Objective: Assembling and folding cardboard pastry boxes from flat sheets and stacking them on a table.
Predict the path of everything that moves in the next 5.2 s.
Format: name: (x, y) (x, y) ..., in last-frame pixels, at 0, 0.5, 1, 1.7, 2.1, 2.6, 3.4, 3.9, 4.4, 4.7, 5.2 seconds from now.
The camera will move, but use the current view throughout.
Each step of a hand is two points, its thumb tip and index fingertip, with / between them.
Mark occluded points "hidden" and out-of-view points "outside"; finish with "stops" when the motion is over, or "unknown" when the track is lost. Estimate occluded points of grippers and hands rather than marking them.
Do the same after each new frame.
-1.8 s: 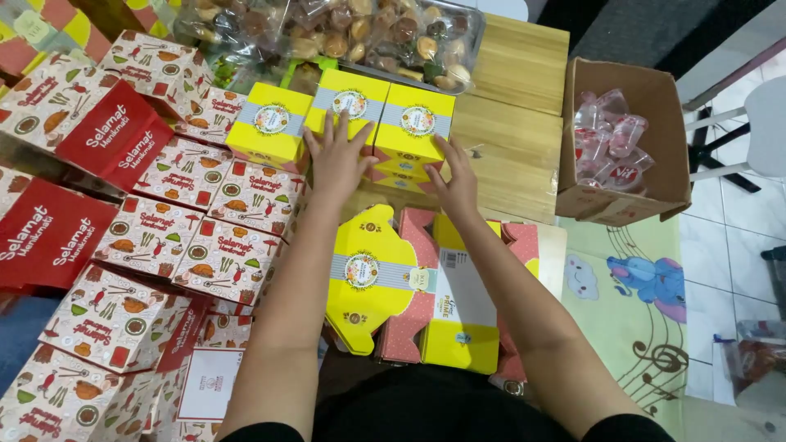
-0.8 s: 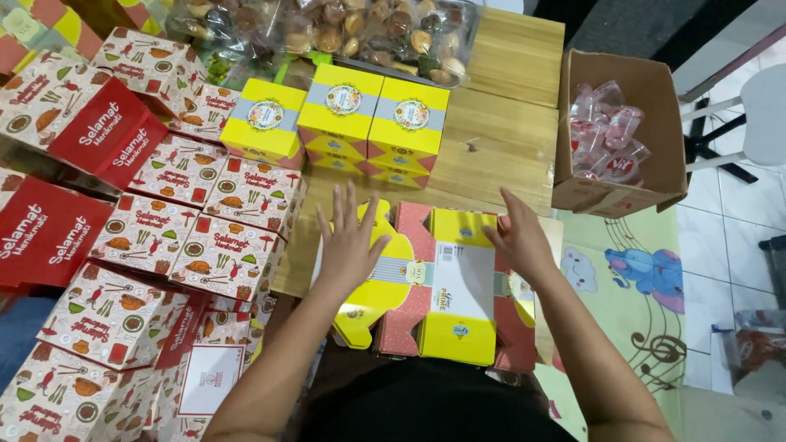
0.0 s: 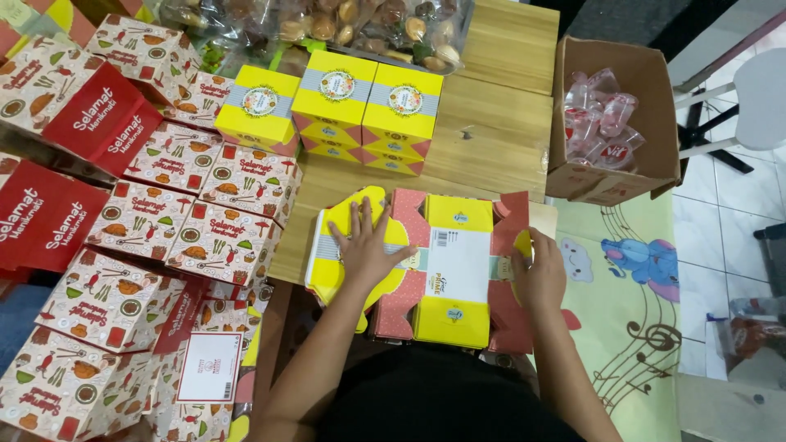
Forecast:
yellow and pink cardboard pastry box sheet: (424, 265) (437, 266) (450, 243) (416, 256) (421, 253) (405, 248) (402, 252) (403, 252) (391, 247) (384, 249) (378, 250)
left hand: (413, 249)/(387, 207) (351, 231)/(316, 204) (300, 239)/(294, 213) (297, 258)/(312, 258) (390, 262)/(385, 231) (461, 274)/(456, 227) (448, 264)/(444, 219) (454, 268)/(461, 237) (442, 248)/(440, 231) (377, 253)/(361, 230) (363, 259)/(314, 226)
right hand: (515, 251)/(531, 229) (537, 254)/(537, 232) (610, 248)/(608, 227) (532, 272)/(512, 261) (506, 260)/(527, 227) (458, 267)/(449, 232) (455, 263)/(451, 227) (472, 289)/(494, 243) (432, 276)/(432, 241) (393, 270)/(387, 240) (369, 250)/(376, 218)

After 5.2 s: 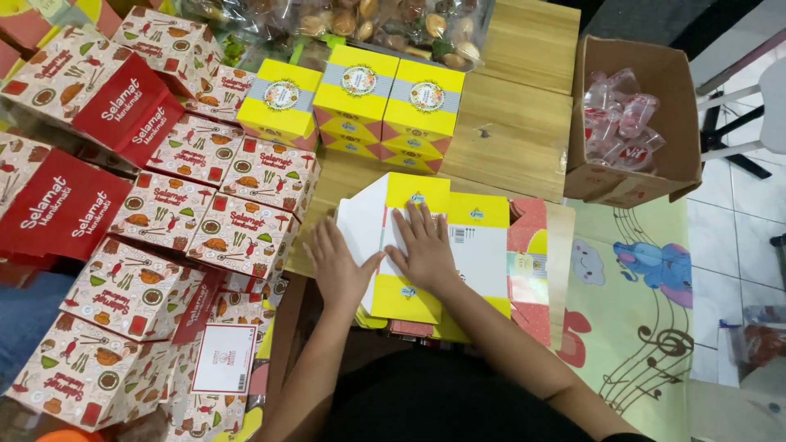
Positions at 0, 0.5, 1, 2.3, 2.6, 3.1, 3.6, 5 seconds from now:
yellow and pink cardboard pastry box sheet: (395, 246) (398, 244) (395, 243) (399, 241) (427, 249) (434, 247) (439, 237) (442, 242)
left hand: (381, 254)/(333, 220) (383, 241)/(365, 213) (387, 204)/(380, 174) (406, 318)/(363, 253) (375, 265)/(345, 236) (386, 248)/(380, 206) (461, 267)/(468, 236) (444, 291)/(407, 239)
right hand: (386, 245)/(393, 214) (387, 244)/(393, 213) (387, 243)/(393, 214) (397, 242)/(405, 232) (502, 255)/(497, 236) (484, 257)/(481, 226) (471, 262)/(468, 234) (456, 262)/(448, 240)

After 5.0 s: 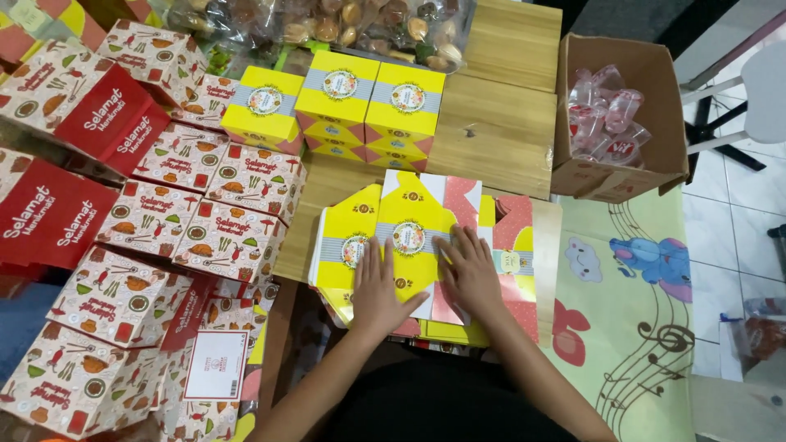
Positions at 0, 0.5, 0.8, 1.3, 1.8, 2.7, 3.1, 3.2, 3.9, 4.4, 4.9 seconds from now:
yellow and pink cardboard pastry box sheet: (426, 243) (400, 236) stops
left hand: (428, 292)/(391, 241) (325, 262)/(313, 249) (337, 279)/(333, 260) (356, 303)/(341, 270) (358, 238)/(358, 227) (367, 211)/(370, 202) (378, 211)/(375, 193) (379, 210)/(375, 192) (372, 205)/(377, 193) (391, 189)/(395, 205) (400, 215)/(410, 203)
right hand: (441, 262)/(433, 241) (441, 254)/(443, 232) (439, 254)/(440, 232) (440, 253)/(442, 232) (440, 255)/(441, 232) (440, 254)/(441, 231) (423, 270)/(430, 237) (406, 293)/(412, 244) (387, 260)/(410, 216) (388, 260)/(416, 214) (388, 260)/(406, 226)

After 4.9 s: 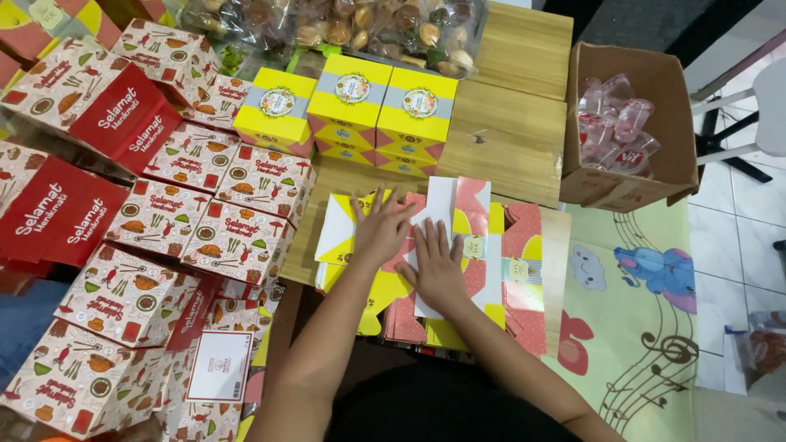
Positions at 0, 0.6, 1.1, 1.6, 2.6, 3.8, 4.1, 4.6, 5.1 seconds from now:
yellow and pink cardboard pastry box sheet: (411, 239) (409, 235) (395, 230) (391, 229) (394, 220) (384, 222) stops
left hand: (409, 219)/(418, 207) (333, 198)/(319, 178) (277, 199)/(280, 178) (414, 316)/(420, 276) (429, 257)/(433, 223) (458, 257)/(451, 218) (439, 251)/(441, 217) (444, 247)/(443, 219) (434, 247)/(430, 208)
right hand: (396, 264)/(413, 229) (435, 279)/(423, 258) (500, 287)/(474, 287) (483, 282)/(471, 279) (471, 263)/(483, 240) (467, 216)/(457, 210) (450, 233)/(451, 217) (445, 228)/(445, 214) (448, 212)/(457, 177)

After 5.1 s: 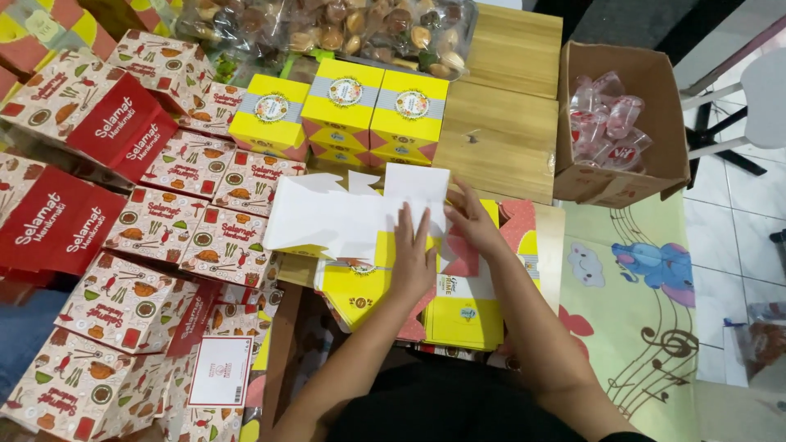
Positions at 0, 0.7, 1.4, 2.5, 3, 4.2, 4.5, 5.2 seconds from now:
left hand: (433, 246)/(428, 207) (442, 254)/(431, 223) (436, 257)/(443, 226) (414, 251)/(412, 251) (365, 271)/(368, 268) (411, 263)/(422, 236) (418, 252)/(423, 245) (424, 270)/(437, 268)
right hand: (445, 211)/(453, 176) (422, 221)/(411, 211) (437, 219)/(428, 191) (444, 256)/(441, 256) (446, 254)/(439, 254) (442, 248)/(434, 251) (438, 250)/(432, 253) (468, 230)/(477, 214)

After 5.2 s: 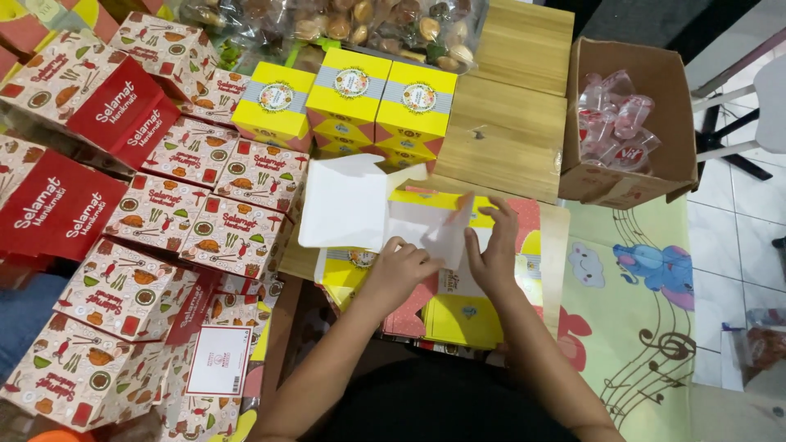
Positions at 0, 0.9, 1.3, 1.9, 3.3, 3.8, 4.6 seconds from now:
yellow and pink cardboard pastry box sheet: (395, 216) (410, 209) (424, 207) (444, 215) (443, 218) (447, 215) (428, 227)
left hand: (425, 267)/(438, 266) (434, 274)/(422, 245) (412, 277)/(426, 249) (419, 262)/(416, 259) (396, 270)/(398, 268) (422, 258)/(425, 252) (384, 249)/(377, 214)
right hand: (471, 229)/(481, 213) (452, 264)/(437, 259) (470, 244)/(459, 231) (452, 260)/(454, 258) (439, 257)/(444, 257) (439, 255)/(443, 257) (464, 260)/(465, 243)

